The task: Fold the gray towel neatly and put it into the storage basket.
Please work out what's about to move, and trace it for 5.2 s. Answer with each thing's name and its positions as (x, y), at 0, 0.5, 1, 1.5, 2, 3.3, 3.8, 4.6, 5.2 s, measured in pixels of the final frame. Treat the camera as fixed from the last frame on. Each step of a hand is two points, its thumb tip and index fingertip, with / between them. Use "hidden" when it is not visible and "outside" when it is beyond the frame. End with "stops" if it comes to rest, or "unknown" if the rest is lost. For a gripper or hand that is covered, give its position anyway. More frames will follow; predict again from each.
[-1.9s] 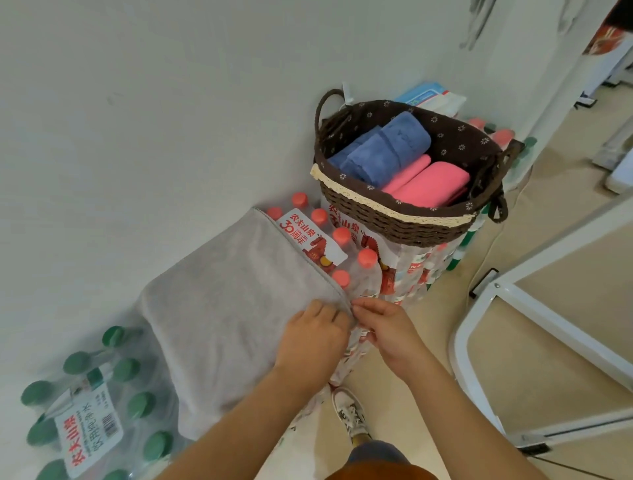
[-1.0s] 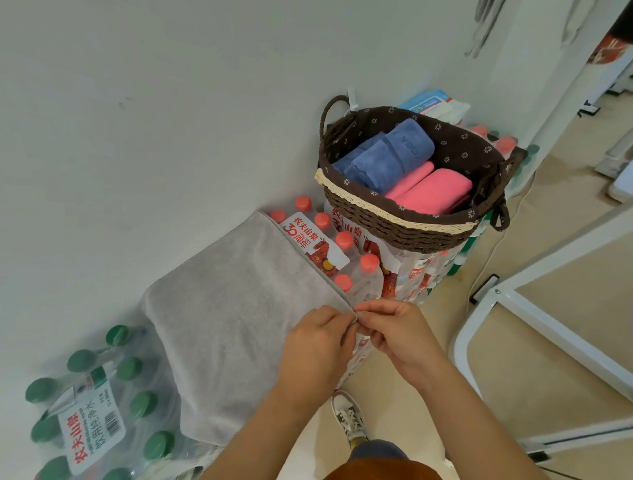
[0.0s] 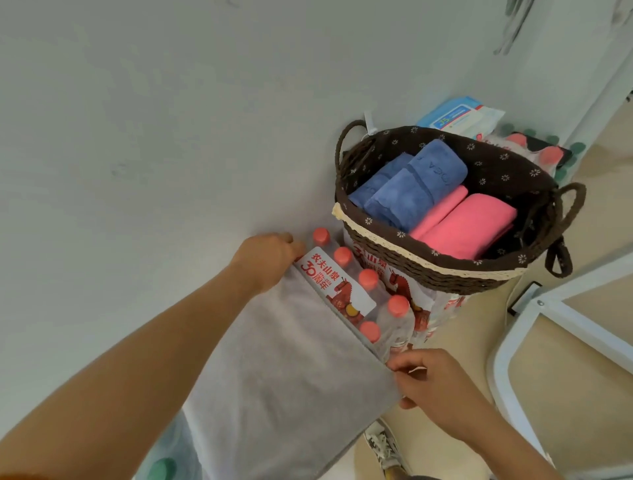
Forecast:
gray towel: (285, 381) (282, 363) (114, 257) (268, 352) (292, 391) (270, 339) (273, 338) (277, 333) (216, 308)
left hand: (285, 261)/(299, 251) (188, 273)/(210, 264) outside outside/(212, 476) outside (159, 363)/(172, 346) (170, 350)/(166, 344) (188, 347)/(186, 341) (140, 408)/(134, 411)
right hand: (397, 375)/(381, 379) (409, 314)/(388, 306) (255, 39)/(225, 46) (412, 344)/(391, 341) (428, 365)/(425, 369) (319, 246)/(321, 254) (319, 253)/(305, 239) (329, 250)/(322, 254) (320, 247)/(309, 244)

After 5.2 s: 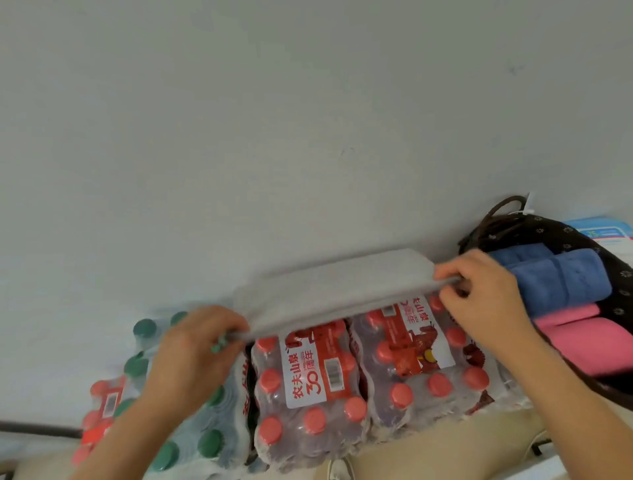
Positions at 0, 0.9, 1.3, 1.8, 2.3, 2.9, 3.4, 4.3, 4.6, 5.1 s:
gray towel: (338, 289) (354, 360) (348, 364) (298, 388) (310, 377) (295, 426) (303, 412) (307, 409) (306, 405) (304, 355)
left hand: (249, 334)/(246, 333) (250, 403)/(241, 394) (259, 410)/(242, 402) (211, 431)/(203, 386) (223, 411)/(235, 382) (276, 374)/(276, 384) (291, 350)/(269, 367) (297, 350)/(290, 338) (282, 360)/(276, 343) (269, 428)/(284, 404)
right hand: (443, 287)/(437, 279) (299, 397)/(313, 355) (289, 400)/(289, 352) outside/(225, 377) (266, 430)/(244, 417) (339, 399)/(310, 388) (333, 362)/(336, 359) (338, 368)/(345, 353) (336, 363)/(328, 359) (352, 395)/(343, 389)

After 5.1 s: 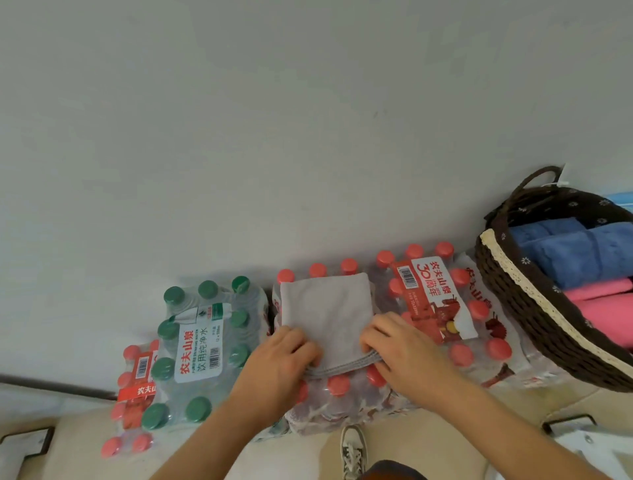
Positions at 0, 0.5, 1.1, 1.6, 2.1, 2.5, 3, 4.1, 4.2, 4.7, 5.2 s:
gray towel: (328, 323) (321, 331) (318, 330) (332, 327) (325, 324) (326, 319) (325, 314) (323, 318) (325, 323) (322, 321) (318, 335)
left hand: (295, 388)/(310, 367) (299, 323)/(307, 320) (282, 291)/(289, 288) (324, 323)/(322, 292) (311, 405)/(318, 369) (308, 355)/(312, 347) (307, 326)/(307, 321) (303, 308)/(305, 283) (304, 324)/(313, 307) (305, 357)/(309, 329) (303, 340)/(297, 305)
right hand: (375, 361)/(367, 355) (321, 343)/(333, 301) (320, 343)/(328, 298) (339, 377)/(341, 340) (339, 374)/(341, 341) (354, 366)/(340, 338) (349, 313)/(339, 299) (339, 310)/(335, 295) (347, 323)/(340, 311) (346, 355)/(340, 326) (333, 330)/(332, 298)

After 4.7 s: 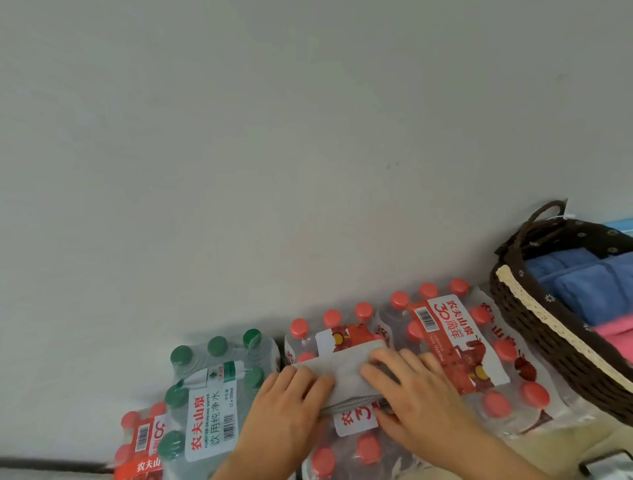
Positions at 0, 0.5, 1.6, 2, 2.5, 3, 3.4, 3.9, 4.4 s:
gray towel: (344, 376) (342, 393) (577, 417) outside outside outside outside outside outside
left hand: (329, 420)/(331, 387) (326, 401)/(316, 360) (576, 382)/(560, 383) outside outside/(609, 305) outside/(600, 280) outside/(576, 281) (627, 313)/(592, 287) outside
right hand: (374, 415)/(364, 382) (357, 387)/(352, 349) (609, 390)/(582, 352) outside outside outside outside/(617, 288) outside outside

